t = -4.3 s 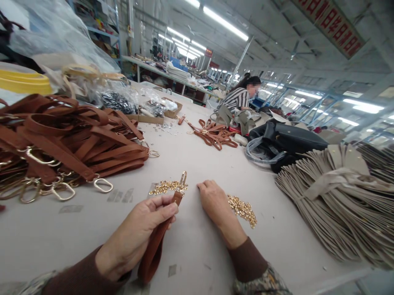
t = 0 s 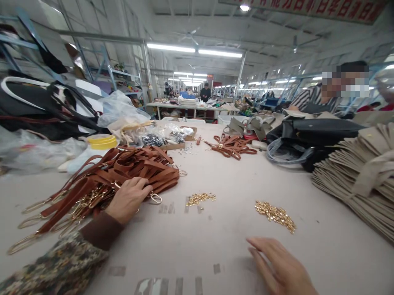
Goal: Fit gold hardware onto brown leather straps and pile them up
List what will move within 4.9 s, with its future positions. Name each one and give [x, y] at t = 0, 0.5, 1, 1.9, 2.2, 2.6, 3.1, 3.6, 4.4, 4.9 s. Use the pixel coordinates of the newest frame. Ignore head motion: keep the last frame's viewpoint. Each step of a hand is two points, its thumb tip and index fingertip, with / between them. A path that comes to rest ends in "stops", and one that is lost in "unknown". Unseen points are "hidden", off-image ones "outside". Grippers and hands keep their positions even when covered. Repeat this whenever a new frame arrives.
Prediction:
brown leather strap with gold clasp: hidden [167, 195] [213, 250] [234, 241] [235, 244] [239, 251] [228, 236] [229, 242] [228, 234] [226, 238]
left hand: [146, 192]/[153, 190] [168, 199]/[176, 186] [229, 230]/[234, 228] [237, 245]/[244, 257] [238, 249]/[245, 259] [244, 255]/[256, 265] [236, 239]/[240, 243] [242, 244]/[239, 246] [234, 234]/[237, 237] [232, 242]/[242, 240]
right hand: [246, 250]/[235, 239] [208, 208]/[203, 211] [237, 227]/[235, 229] [238, 250]/[240, 256] [238, 252]/[241, 259] [238, 258]/[253, 255] [272, 224]/[267, 219] [276, 215]/[269, 216] [243, 243]/[238, 238] [243, 244]/[235, 240]

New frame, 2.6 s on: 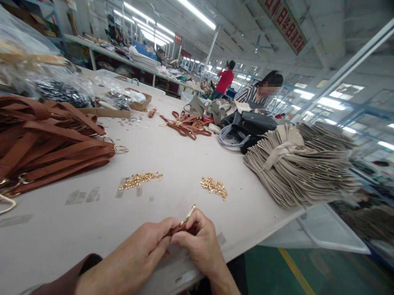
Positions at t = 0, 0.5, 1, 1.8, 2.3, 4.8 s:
brown leather strap with gold clasp: [175, 230] [167, 217] [165, 224] [166, 216] [162, 221] hidden
left hand: [178, 234]/[188, 240] [174, 219]/[179, 221] [179, 224]/[176, 224] [172, 215]/[176, 216] [169, 223]/[180, 219] outside
right hand: [172, 237]/[188, 230] [210, 197]/[207, 194] [214, 190]/[210, 190] [180, 222]/[175, 218] [179, 223]/[172, 221] [185, 214]/[187, 204]

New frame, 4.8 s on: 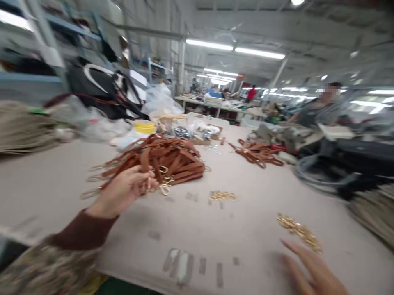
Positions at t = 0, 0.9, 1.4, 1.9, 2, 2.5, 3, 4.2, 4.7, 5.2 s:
brown leather strap with gold clasp: [145, 164] [245, 196] [245, 202] [257, 211] [255, 212] [267, 223] [271, 216] [284, 229] [288, 232] [287, 232]
left hand: [157, 174]/[158, 171] [245, 213]/[248, 206] [246, 219]/[248, 214] [253, 232]/[259, 232] [253, 233]/[259, 235] [258, 240]/[270, 237] [264, 234]/[261, 222] [267, 243]/[271, 244] [267, 245]/[277, 246] [264, 247]/[276, 249]
right hand: [273, 245]/[273, 235] [256, 218]/[251, 214] [265, 227]/[262, 221] [251, 230]/[250, 231] [250, 231]/[249, 232] [256, 238]/[263, 243] [330, 260]/[322, 252] [274, 247]/[267, 241] [273, 243]/[277, 246] [276, 253]/[272, 246]

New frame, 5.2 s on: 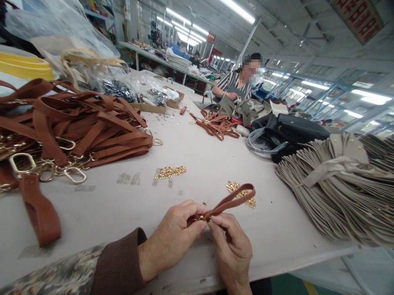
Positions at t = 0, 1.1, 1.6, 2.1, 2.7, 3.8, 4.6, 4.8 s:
brown leather strap with gold clasp: [226, 203] [361, 269] hidden hidden hidden hidden hidden hidden
brown leather strap with gold clasp: [38, 205] hidden hidden [118, 212] [184, 217] [199, 212] [178, 217] [180, 228]
right hand: [213, 225]/[210, 221] [316, 278]/[309, 270] outside [208, 202]/[208, 201] [220, 205]/[217, 215] [206, 212]/[208, 217] [239, 199]/[234, 197] [240, 198]/[236, 199]

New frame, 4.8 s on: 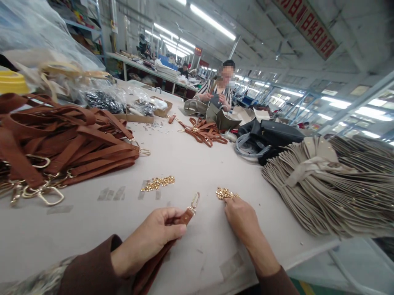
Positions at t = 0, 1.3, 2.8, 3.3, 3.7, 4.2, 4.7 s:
brown leather strap with gold clasp: [167, 243] [169, 245] hidden outside hidden hidden hidden
brown leather strap with gold clasp: [14, 157] [14, 157] [14, 157] [83, 152] [115, 150] [142, 148] [179, 182]
left hand: [194, 229]/[194, 224] [191, 227]/[190, 226] [153, 213]/[153, 213] unknown
right hand: [230, 204]/[226, 206] [214, 214]/[211, 218] unknown

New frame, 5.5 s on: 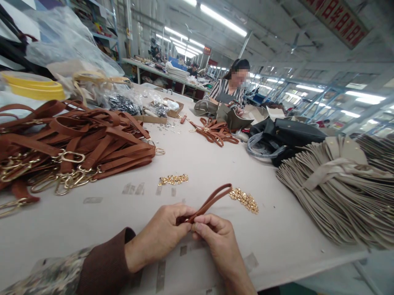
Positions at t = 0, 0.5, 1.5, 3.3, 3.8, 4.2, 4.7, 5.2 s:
brown leather strap with gold clasp: [208, 203] [212, 204] [211, 205] hidden outside hidden hidden hidden
brown leather strap with gold clasp: hidden hidden hidden hidden hidden hidden [159, 141] [185, 173]
left hand: [196, 224]/[206, 226] [198, 227]/[208, 222] [199, 217]/[202, 208] [139, 196]/[138, 192] unknown
right hand: [193, 224]/[192, 225] [196, 224]/[203, 225] [259, 211]/[257, 214] unknown

